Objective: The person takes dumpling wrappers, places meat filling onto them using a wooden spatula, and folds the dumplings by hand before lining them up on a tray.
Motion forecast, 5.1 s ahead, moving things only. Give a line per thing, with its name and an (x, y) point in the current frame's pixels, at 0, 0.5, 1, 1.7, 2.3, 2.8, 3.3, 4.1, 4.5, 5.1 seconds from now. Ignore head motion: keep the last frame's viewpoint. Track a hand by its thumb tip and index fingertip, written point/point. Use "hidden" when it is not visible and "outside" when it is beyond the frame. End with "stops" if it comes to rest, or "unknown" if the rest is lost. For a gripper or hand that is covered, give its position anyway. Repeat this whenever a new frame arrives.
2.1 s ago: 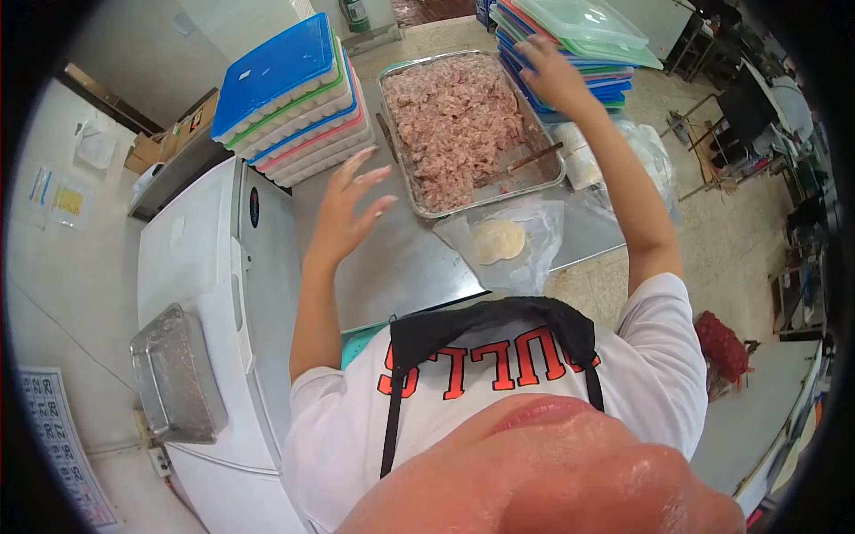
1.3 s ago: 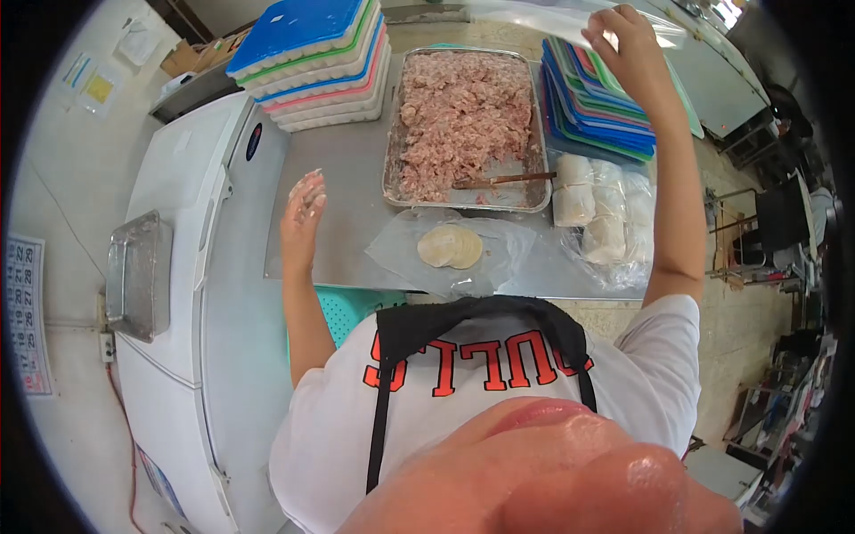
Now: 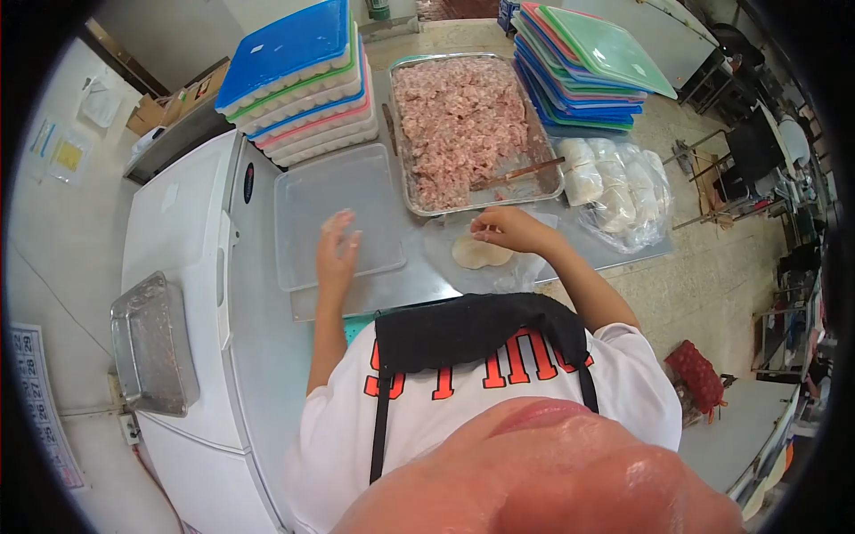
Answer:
stack of round dumpling wrappers: (473, 251) (494, 244) (490, 242) (462, 245) (494, 211) (495, 213) (481, 212) (491, 195) (486, 200) (497, 236)
left hand: (357, 234)/(351, 218) (491, 264)/(482, 231) (481, 244)/(467, 234) (461, 250)/(448, 232) (491, 221)/(487, 203) (471, 217)/(476, 206) (457, 213)/(466, 204) (462, 195)/(468, 183) (427, 187)/(482, 174) (450, 190)/(502, 181)
right hand: (480, 239)/(477, 229) (531, 258)/(525, 250) (527, 243)/(525, 235) (507, 242)/(501, 222) (495, 211)/(491, 191) (506, 212)/(495, 194) (493, 220)/(491, 203) (485, 192)/(478, 179) (471, 191)/(461, 180) (483, 222)/(469, 212)

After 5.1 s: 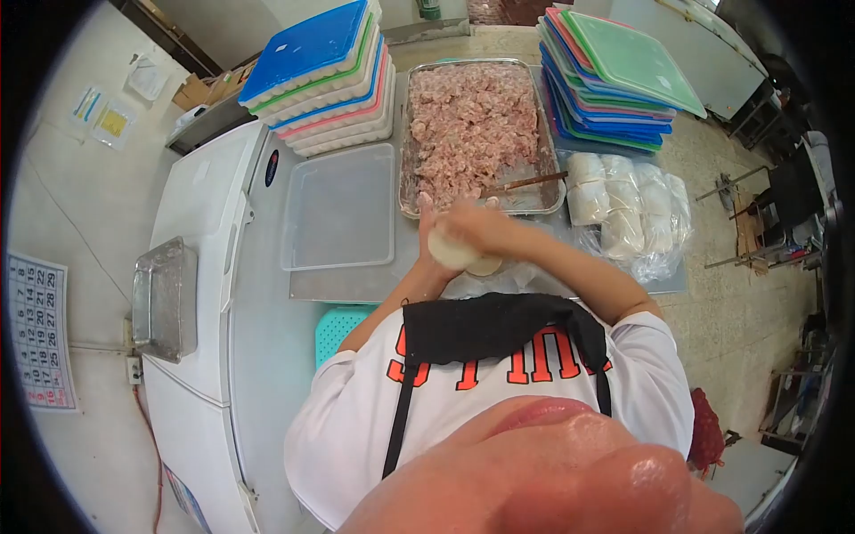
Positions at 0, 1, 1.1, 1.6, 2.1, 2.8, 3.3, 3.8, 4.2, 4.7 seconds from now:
stack of round dumpling wrappers: (453, 246) (532, 270) (531, 270) (532, 270) (539, 263) (478, 258) stops
stack of round dumpling wrappers: (484, 263) (489, 255) (489, 255) (486, 252) (440, 246) (413, 243) (456, 213) (434, 247) (439, 251) (457, 215)
left hand: (424, 195)/(481, 191) (495, 272)/(501, 243) (493, 272)/(502, 244) (491, 262)/(499, 240) (434, 246)/(429, 227) (407, 245)/(394, 224) (415, 177)/(455, 172) (410, 183)/(471, 175) (402, 175)/(464, 169) (404, 179)/(461, 175)
right hand: (455, 231)/(443, 218) (523, 256)/(516, 252) (523, 256)/(515, 251) (523, 256)/(515, 251) (528, 252)/(524, 242) (479, 231)/(479, 224) (458, 206)/(457, 194) (437, 250)/(420, 234) (440, 237)/(425, 228) (455, 201)/(447, 187)

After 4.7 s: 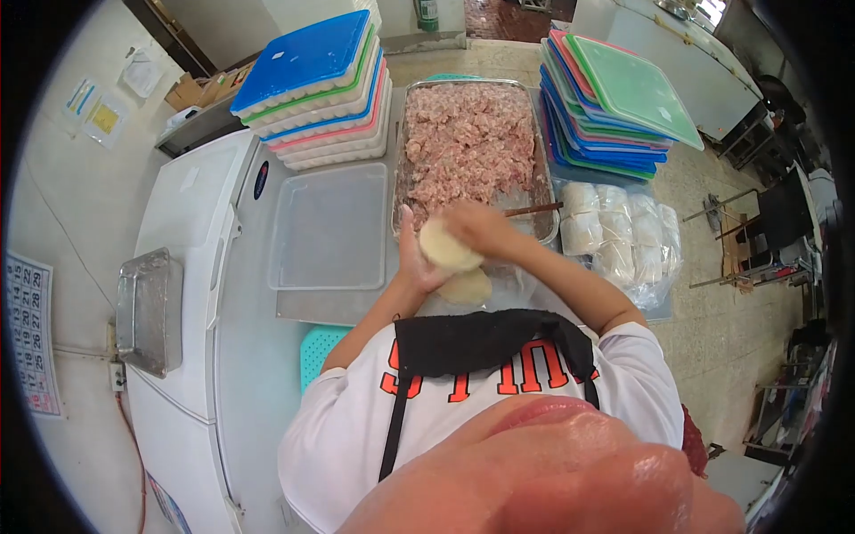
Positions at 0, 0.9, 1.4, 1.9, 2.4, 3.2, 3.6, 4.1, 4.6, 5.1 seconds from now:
stack of round dumpling wrappers: (450, 243) (467, 271) (454, 282) stops
wooden spatula: (521, 211) (521, 211) (502, 216) (518, 137) (497, 186) (483, 122) (455, 176) (488, 102) (473, 92) (455, 186)
pink ground meat filling: (469, 144) (469, 144) (469, 166) (468, 164) (464, 164) (466, 168) (464, 160) (463, 159) (469, 169) (461, 154)
left hand: (400, 208)/(458, 205) (411, 268)/(429, 269) (423, 215)/(415, 196) (414, 182)/(394, 167) (409, 178)/(394, 164) (415, 194)/(400, 170) (414, 185)/(398, 169) (419, 189)/(400, 169) (418, 182)/(399, 165) (418, 166)/(394, 142)
right hand: (450, 232)/(443, 217) (460, 253)/(455, 244) (518, 214)/(514, 209) (536, 133)/(540, 133) (506, 186)/(514, 187) (498, 113)/(502, 114) (466, 178)/(471, 175) (503, 99)/(503, 97) (482, 89)/(486, 90) (467, 185)/(471, 185)

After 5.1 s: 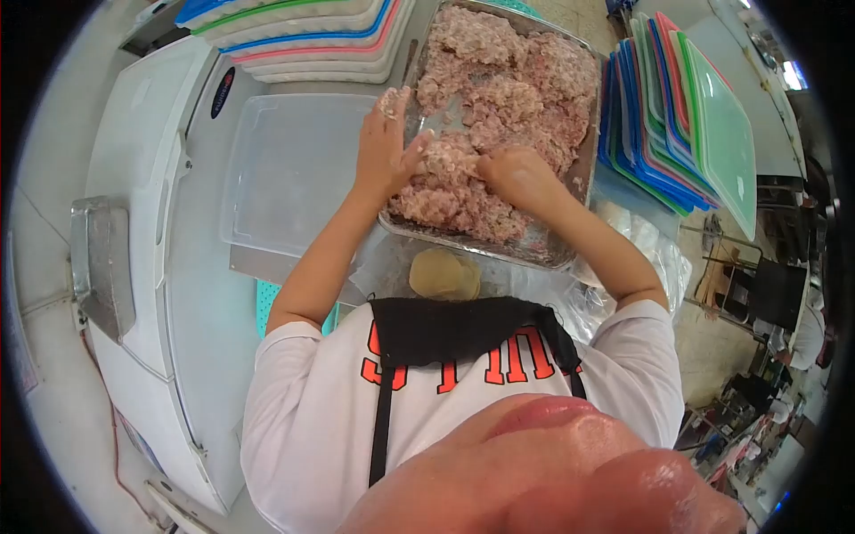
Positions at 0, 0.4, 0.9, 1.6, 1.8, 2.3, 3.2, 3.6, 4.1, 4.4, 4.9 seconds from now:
wooden spatula: (473, 166) (546, 34) (493, 56) (541, 74) (531, 39) (474, 108) (574, 141) (534, 228) (578, 103) (499, 148) (531, 72)
pink ground meat filling: (494, 125) (494, 124) (489, 127) (480, 142) (481, 134) (480, 151) (494, 162) (492, 163) (492, 147) (485, 154) (492, 147)
left hand: (430, 134)/(404, 90) (429, 175)/(406, 128) (435, 183)/(411, 134) (395, 160)/(384, 135) stops
right hand: (489, 172)/(493, 170) (563, 35)/(566, 38) (498, 54)/(501, 55) (562, 81)/(565, 81) (535, 38)/(542, 39) (483, 107)/(494, 107) (606, 136)/(618, 138) (551, 238)/(560, 236) (578, 98)/(591, 102) (517, 156)/(523, 154) (571, 84)/(577, 81)

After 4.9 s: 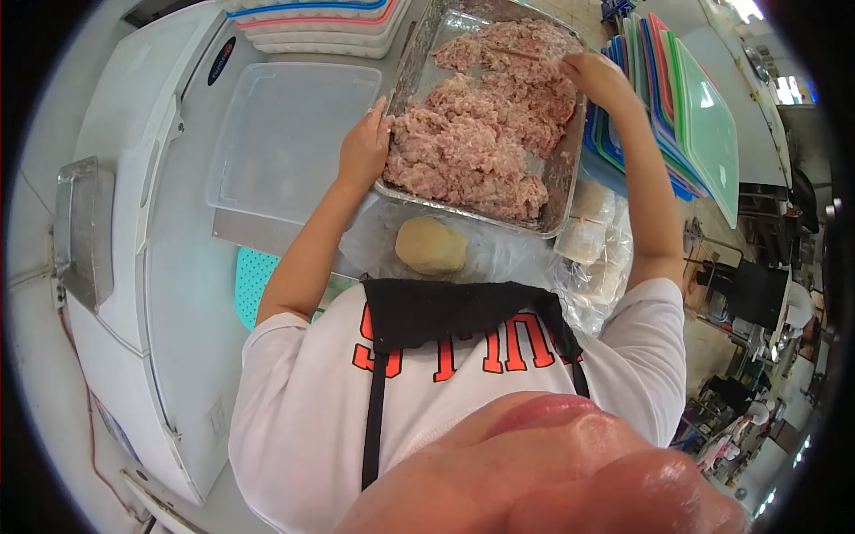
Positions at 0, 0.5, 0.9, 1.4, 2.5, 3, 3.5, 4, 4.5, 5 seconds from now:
wooden spatula: (526, 55) (475, 99) (527, 38) (473, 7) (564, 98) (545, 218) (545, 127) (588, 82) (572, 54) (572, 119)
pink ground meat filling: (485, 121) (484, 132) (479, 130) (477, 128) (482, 133) (490, 147) (484, 138) stops
right hand: (563, 67)/(569, 66) (489, 110)/(496, 107) (538, 43)/(544, 44) (488, 26)/(488, 26) (582, 98)/(585, 99) (560, 232)/(568, 234) (562, 127)/(566, 128) (623, 89)/(630, 94) (587, 52)/(587, 50) (590, 126)/(592, 129)

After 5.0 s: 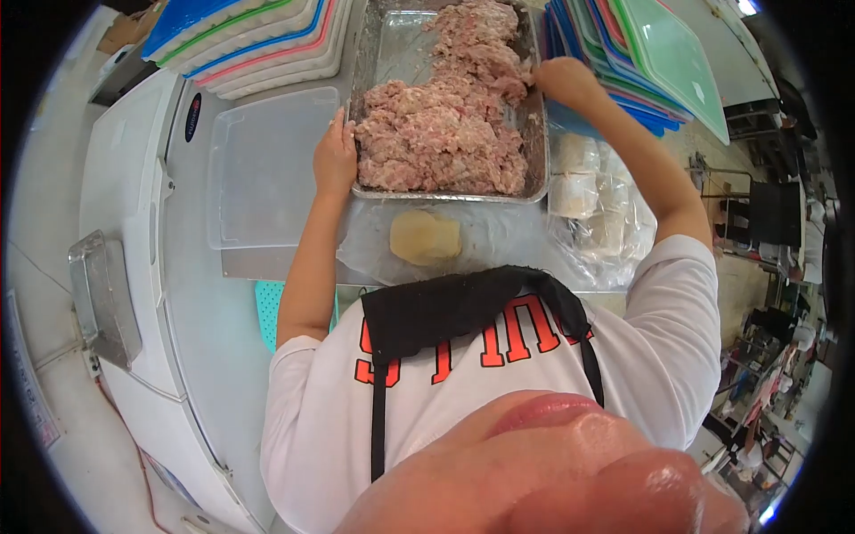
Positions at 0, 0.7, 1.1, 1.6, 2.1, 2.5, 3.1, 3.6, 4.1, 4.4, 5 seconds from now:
wooden spatula: (528, 77) (533, 58) (503, 12) (508, 88) (523, 73) (506, 46) (529, 120) (545, 161) (510, 152) (540, 111) (522, 60)
pink ground meat filling: (448, 116) (447, 115) (445, 119) (446, 126) (442, 126) (446, 127) (448, 137) (451, 148) (446, 145) (450, 143) (449, 136)
right hand: (548, 79)/(551, 81) (556, 50)/(565, 52) (511, 3)/(521, 2) (524, 91)/(531, 92) (542, 64)/(555, 66) (515, 46)/(523, 48) (537, 124)/(546, 125) (570, 159)/(577, 159) (529, 159)/(533, 158) (553, 123)/(561, 125) (539, 54)/(546, 54)

